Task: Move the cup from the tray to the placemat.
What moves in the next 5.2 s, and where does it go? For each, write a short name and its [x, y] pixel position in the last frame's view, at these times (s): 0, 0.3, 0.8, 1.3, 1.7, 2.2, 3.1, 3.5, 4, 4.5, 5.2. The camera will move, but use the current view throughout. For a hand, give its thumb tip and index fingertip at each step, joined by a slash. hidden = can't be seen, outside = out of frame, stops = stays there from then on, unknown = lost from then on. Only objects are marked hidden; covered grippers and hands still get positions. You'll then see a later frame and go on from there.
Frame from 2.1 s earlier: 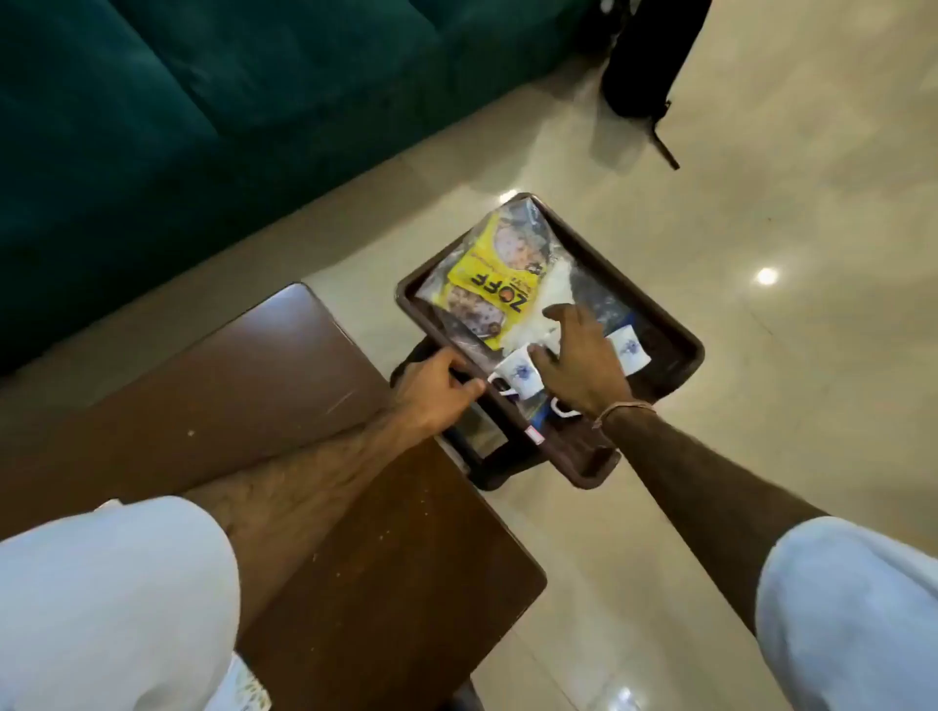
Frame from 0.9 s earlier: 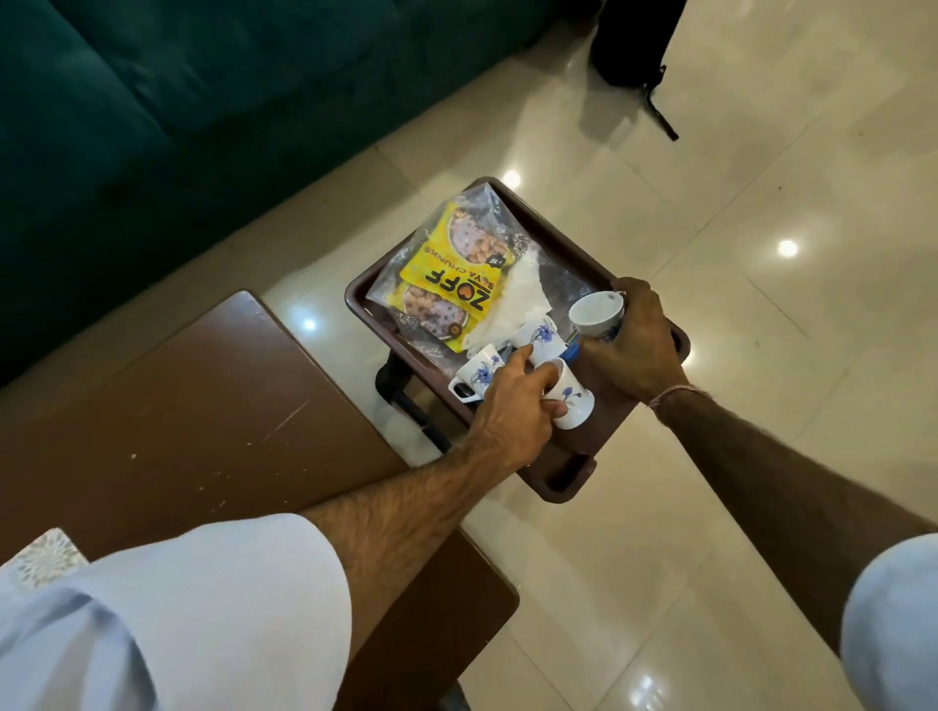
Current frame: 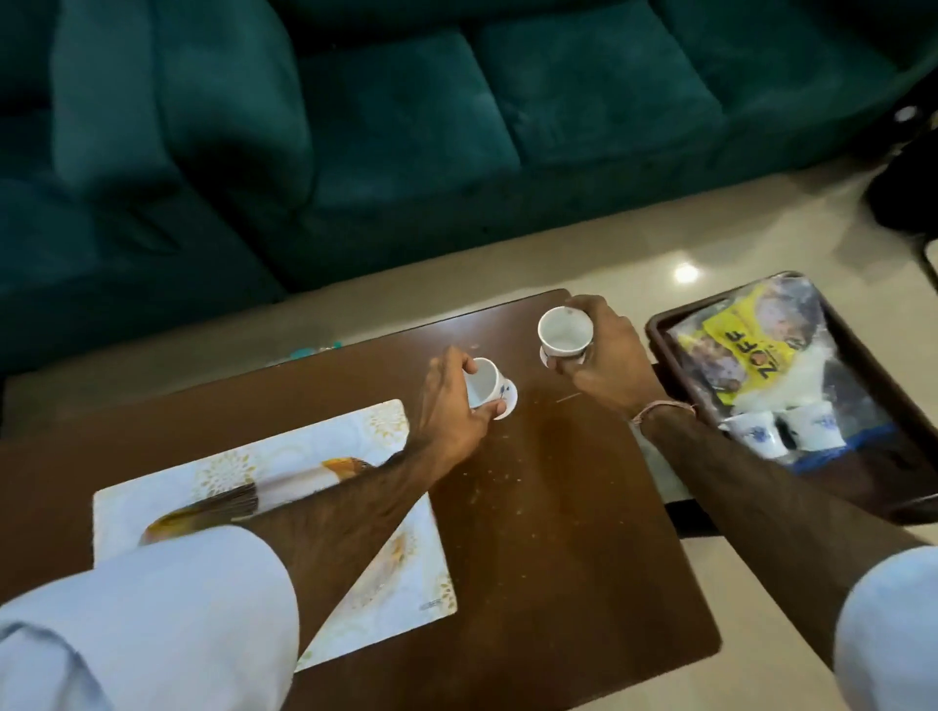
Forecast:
white cup with blue flowers: [564, 334] [415, 374] [244, 490] [217, 544] stops
white cup with blue flowers: [488, 387] [348, 438] [219, 562] [230, 591] stops
white cup with blue flowers: [753, 435] [753, 435] [753, 435] [753, 435] [753, 435] [753, 435] [753, 435] [762, 435] [777, 411] [707, 318] [352, 387]
white cup with blue flowers: [813, 427] [813, 427] [813, 427] [813, 427] [813, 427] [813, 427] [813, 427] [814, 417] [824, 399] [771, 296] [422, 377]
left hand: [506, 403]/[475, 368] [376, 454]/[336, 410] [250, 582]/[201, 522] [242, 627]/[195, 555] [229, 585]/[187, 528] [349, 406]/[316, 356] [755, 426]/[729, 396] [768, 435]/[744, 416] [778, 433]/[767, 412] [730, 350]/[694, 285] [371, 416]/[349, 362]
right hand: [545, 358]/[566, 307] [418, 398]/[417, 343] [284, 506]/[236, 473] [244, 560]/[203, 531] [259, 560]/[213, 491] [384, 404]/[379, 351] [783, 401]/[798, 367] [784, 426]/[818, 398] [799, 419]/[836, 383] [742, 323]/[771, 276] [413, 409]/[422, 343]

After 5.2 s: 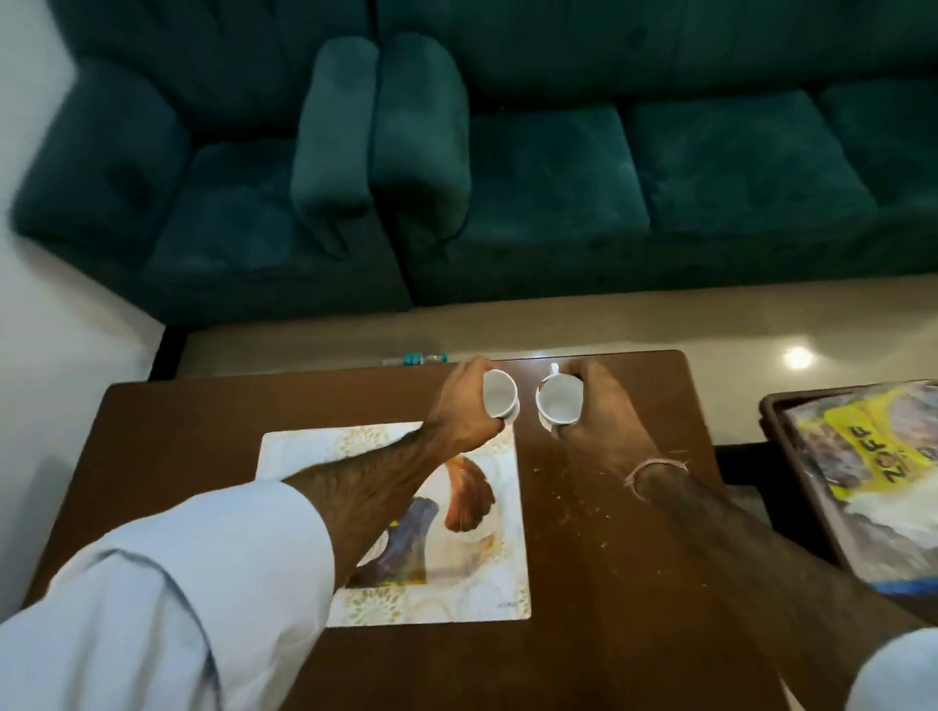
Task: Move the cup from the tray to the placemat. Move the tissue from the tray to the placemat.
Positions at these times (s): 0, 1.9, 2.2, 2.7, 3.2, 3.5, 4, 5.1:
white cup with blue flowers: [498, 396] [418, 487] [409, 483] [402, 484] stops
white cup with blue flowers: [560, 400] [397, 541] [399, 532] stops
clear zip bag with blue seal: [879, 484] [879, 484] [879, 484] [879, 484] [879, 484] [879, 484] [879, 484] [851, 467]
left hand: [506, 423]/[496, 376] [400, 474]/[412, 472] [413, 462]/[421, 465] [411, 460]/[425, 450] [529, 430]/[531, 407] [665, 443]/[666, 411] [879, 506]/[867, 470] outside
right hand: [546, 425]/[563, 373] [381, 554]/[425, 520] [377, 548]/[418, 531] [382, 556]/[429, 524] [510, 488]/[553, 462] [653, 473]/[697, 450] [888, 519]/outside outside

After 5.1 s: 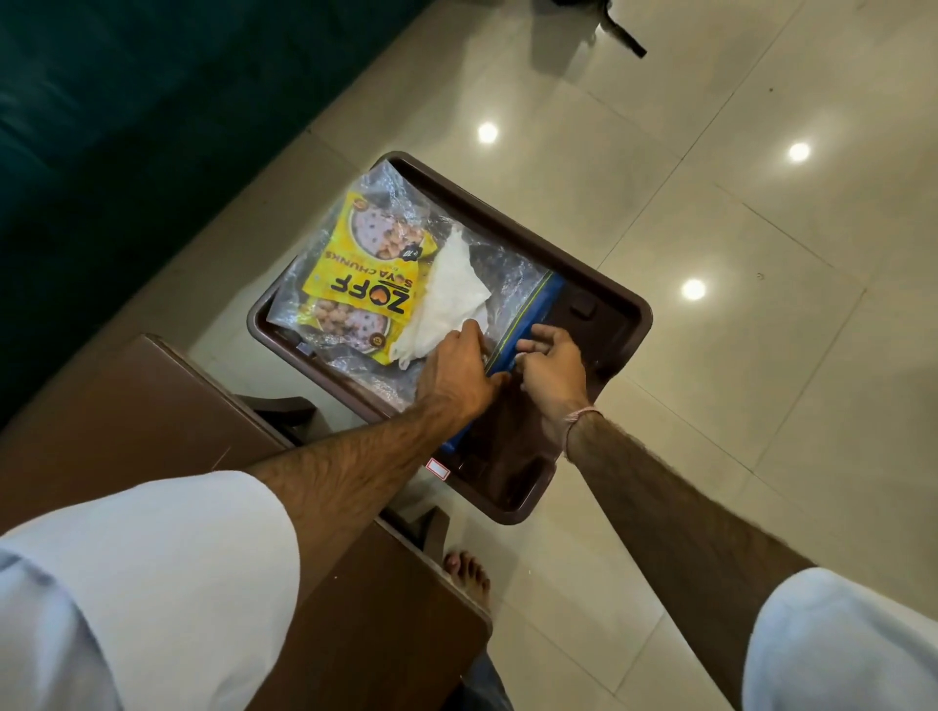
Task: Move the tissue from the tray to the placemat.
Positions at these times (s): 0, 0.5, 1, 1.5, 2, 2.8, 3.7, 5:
white tissue: [444, 298] [457, 287] [470, 276] [608, 383] [381, 464] [175, 604] outside outside
clear zip bag with blue seal: [418, 293] [408, 281] [407, 280] [421, 293] [442, 281] stops
left hand: [510, 374]/[482, 350] [484, 312]/[474, 306] [468, 303]/[458, 300] [477, 351]/[455, 339] [382, 464]/[366, 459] [170, 563]/[160, 567] outside outside

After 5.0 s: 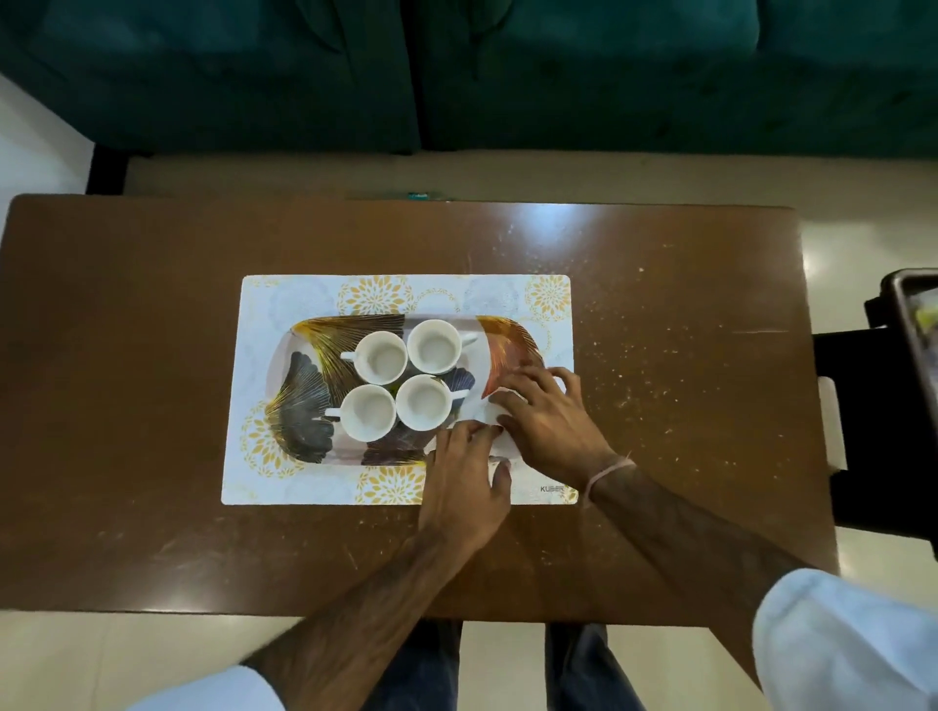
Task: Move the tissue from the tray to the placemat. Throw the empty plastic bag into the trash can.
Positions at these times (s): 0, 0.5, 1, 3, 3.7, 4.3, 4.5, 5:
white tissue: [495, 425] [479, 362] stops
clear zip bag with blue seal: [926, 330] [926, 330] [926, 330] [914, 348] [860, 288] [893, 290] [887, 295] outside
left hand: [511, 457]/[498, 424] [691, 316]/[669, 280] outside outside outside [902, 249]/[870, 253] [900, 265]/[884, 256] outside
right hand: [508, 420]/[501, 398] [700, 299]/[693, 264] outside outside outside outside outside outside

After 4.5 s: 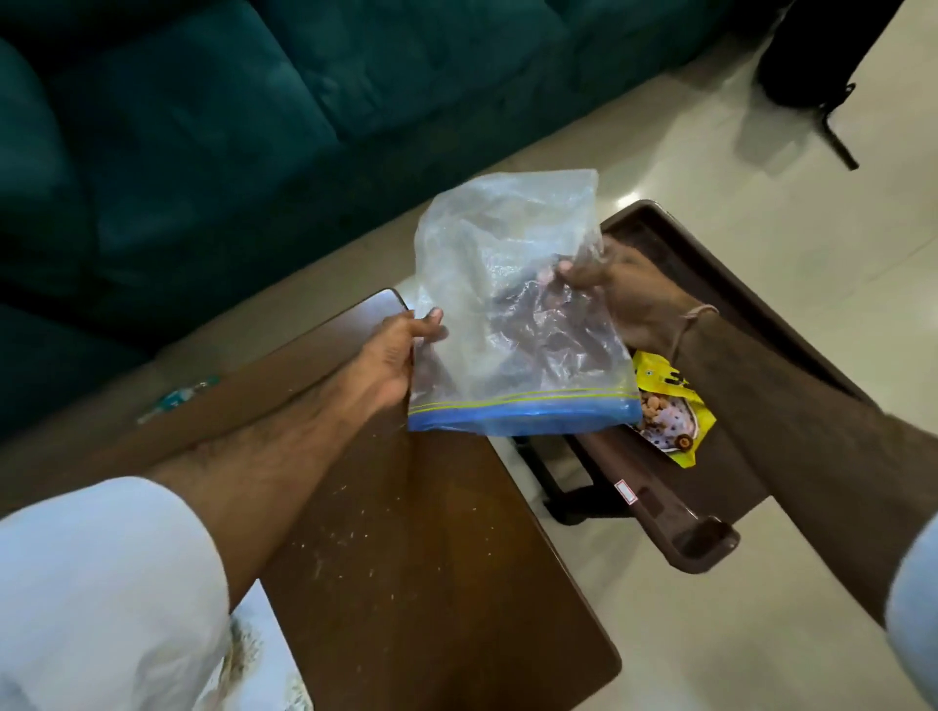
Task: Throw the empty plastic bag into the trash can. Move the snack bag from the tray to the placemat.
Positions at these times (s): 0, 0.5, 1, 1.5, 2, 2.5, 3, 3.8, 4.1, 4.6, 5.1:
clear zip bag with blue seal: [517, 305] [273, 96] hidden hidden hidden hidden outside outside outside outside hidden
left hand: [444, 319]/[433, 316] [116, 118]/[83, 45] unknown
right hand: [557, 274]/[556, 252] [375, 99]/outside unknown

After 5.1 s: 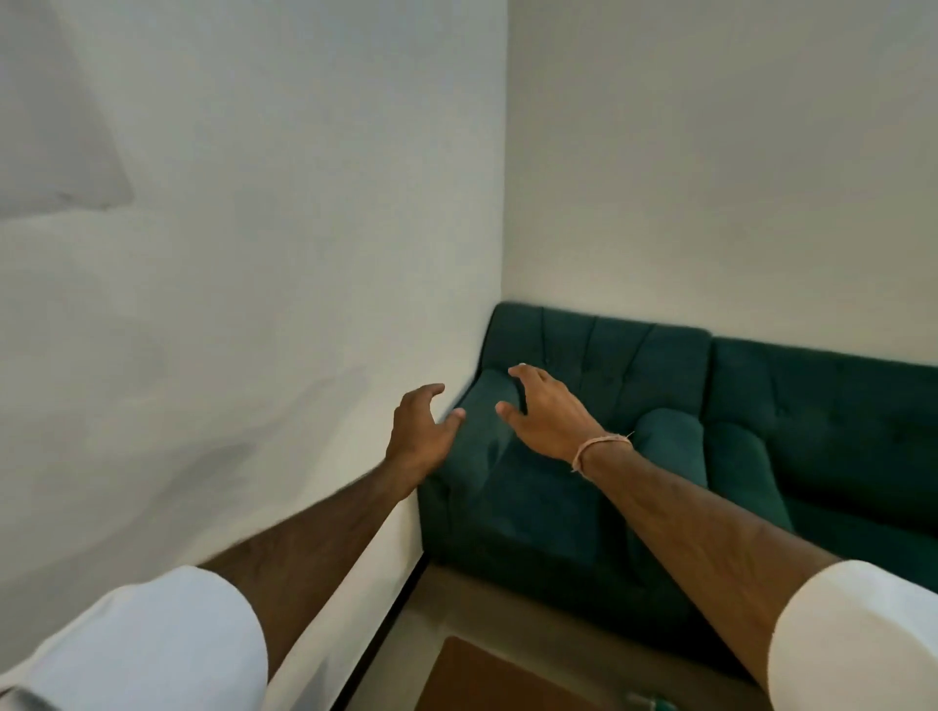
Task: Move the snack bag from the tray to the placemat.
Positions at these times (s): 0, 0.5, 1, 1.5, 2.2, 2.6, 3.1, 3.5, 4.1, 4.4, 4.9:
left hand: [462, 411]/[442, 388] [746, 249]/[700, 212] outside outside outside outside outside outside outside outside outside
right hand: [501, 403]/[515, 367] [848, 237]/[871, 186] outside outside outside unknown

